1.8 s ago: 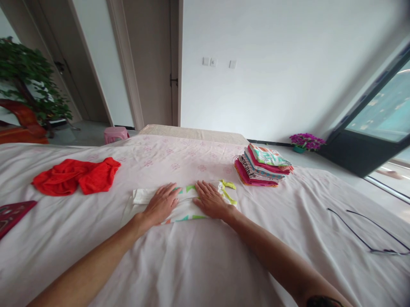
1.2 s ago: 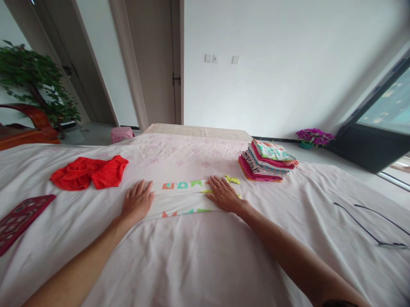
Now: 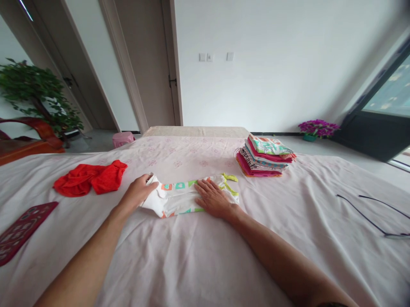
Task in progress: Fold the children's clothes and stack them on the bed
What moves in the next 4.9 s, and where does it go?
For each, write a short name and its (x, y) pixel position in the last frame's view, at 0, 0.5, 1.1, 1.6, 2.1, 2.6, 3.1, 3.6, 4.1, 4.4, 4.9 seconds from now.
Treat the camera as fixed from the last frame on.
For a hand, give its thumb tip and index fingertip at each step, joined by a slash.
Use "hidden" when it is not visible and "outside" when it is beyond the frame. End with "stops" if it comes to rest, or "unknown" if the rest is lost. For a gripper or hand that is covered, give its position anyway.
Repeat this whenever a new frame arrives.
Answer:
white child's top with colorful print: (186, 198) (195, 196) (201, 196) (200, 197) (199, 194) (210, 195) (221, 194) (223, 191) (223, 191) (218, 192) (218, 191)
left hand: (157, 184)/(155, 182) (186, 184)/(186, 184) (196, 193)/(198, 184) (174, 187)/(169, 178) (179, 193)/(179, 191) (200, 178)/(197, 172) (225, 180)/(218, 172) (223, 188)/(218, 176) (226, 196)/(221, 182) (185, 190)/(184, 178) (168, 191)/(170, 182)
right hand: (196, 200)/(195, 185) (198, 198)/(196, 186) (203, 190)/(201, 180) (204, 192)/(203, 181) (196, 203)/(195, 190) unknown

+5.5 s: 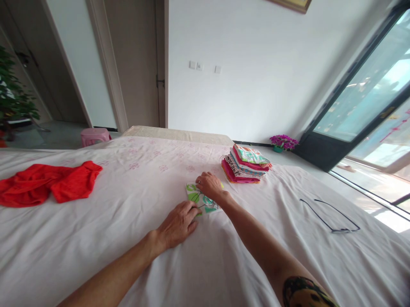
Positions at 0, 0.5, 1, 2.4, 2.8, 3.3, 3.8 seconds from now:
right hand: (198, 184)/(197, 184) (202, 176)/(202, 179) (191, 182)/(193, 184) (217, 177)/(215, 175) (215, 187)/(218, 193) (208, 188)/(211, 190) (206, 185)/(208, 187)

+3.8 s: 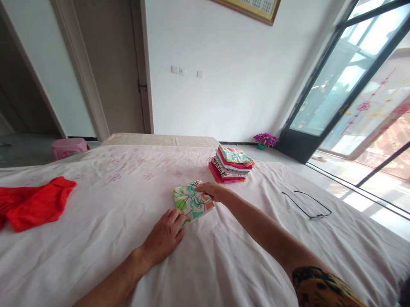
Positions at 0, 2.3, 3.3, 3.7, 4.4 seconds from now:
white child's top with colorful print: (193, 200) (235, 155) stops
red child's T-shirt: (32, 204) (32, 204) (110, 208) (140, 210) (154, 205)
right hand: (193, 190)/(195, 191) (225, 154)/(224, 150) (195, 198)/(192, 191) stops

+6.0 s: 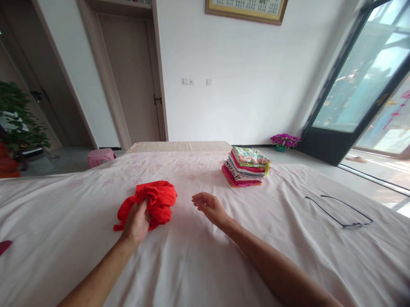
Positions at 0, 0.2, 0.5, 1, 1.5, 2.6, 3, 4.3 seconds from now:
red child's T-shirt: (150, 203) (139, 197) (145, 196) (154, 195) (176, 227) (171, 229) (179, 207) (177, 224)
left hand: (151, 197)/(159, 196) (133, 186)/(144, 186) unknown
right hand: (195, 207)/(192, 201) (193, 211)/(188, 199) (163, 209)/(163, 189) (182, 165)/(180, 169) (174, 197)/(166, 186) (180, 204)/(177, 204) (211, 173)/(210, 171) (205, 216)/(202, 207)

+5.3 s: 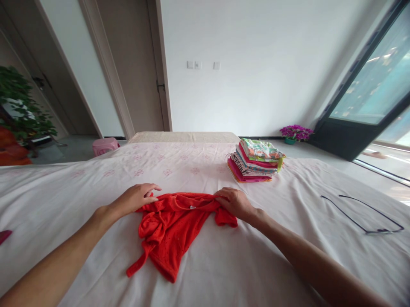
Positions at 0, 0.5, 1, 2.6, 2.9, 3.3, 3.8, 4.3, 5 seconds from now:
red child's T-shirt: (177, 227) (178, 213) (174, 193) (177, 202) (177, 202) (173, 202) (170, 203) (171, 203) (175, 204)
left hand: (155, 197)/(160, 192) (125, 174)/(126, 178) (133, 166)/(132, 163) (159, 195)/(160, 186) (159, 194)/(161, 187) (130, 176)/(127, 175) (124, 172)/(122, 171) (128, 174)/(125, 175) (166, 166)/(168, 164)
right hand: (217, 197)/(215, 199) (218, 179)/(218, 185) (204, 163)/(202, 162) unknown

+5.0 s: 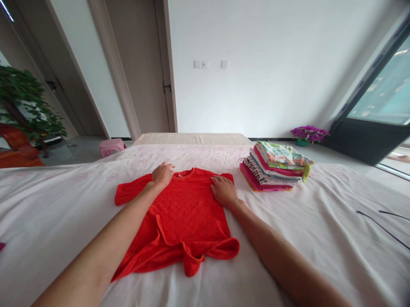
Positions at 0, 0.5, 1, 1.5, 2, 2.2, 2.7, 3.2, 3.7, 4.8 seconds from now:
red child's T-shirt: (183, 215) (183, 216) (179, 210) (176, 213) (175, 221) (174, 221) (175, 216) (175, 216) (174, 218) (177, 234)
left hand: (173, 171)/(175, 169) (176, 169)/(177, 167) (161, 199)/(162, 192) (149, 270)/(157, 275) (147, 295)/(142, 305) (144, 253)/(138, 265) (154, 236)/(153, 238) (155, 261)/(167, 255) (159, 277)/(178, 268) (168, 208)/(170, 201)
right hand: (212, 185)/(211, 178) (210, 186)/(209, 179) (213, 185)/(212, 179) (216, 266)/(216, 265) (231, 276)/(227, 281) (216, 259)/(204, 261) (167, 260)/(170, 260) (187, 245)/(182, 236) (232, 270)/(218, 272) (203, 207)/(198, 193)

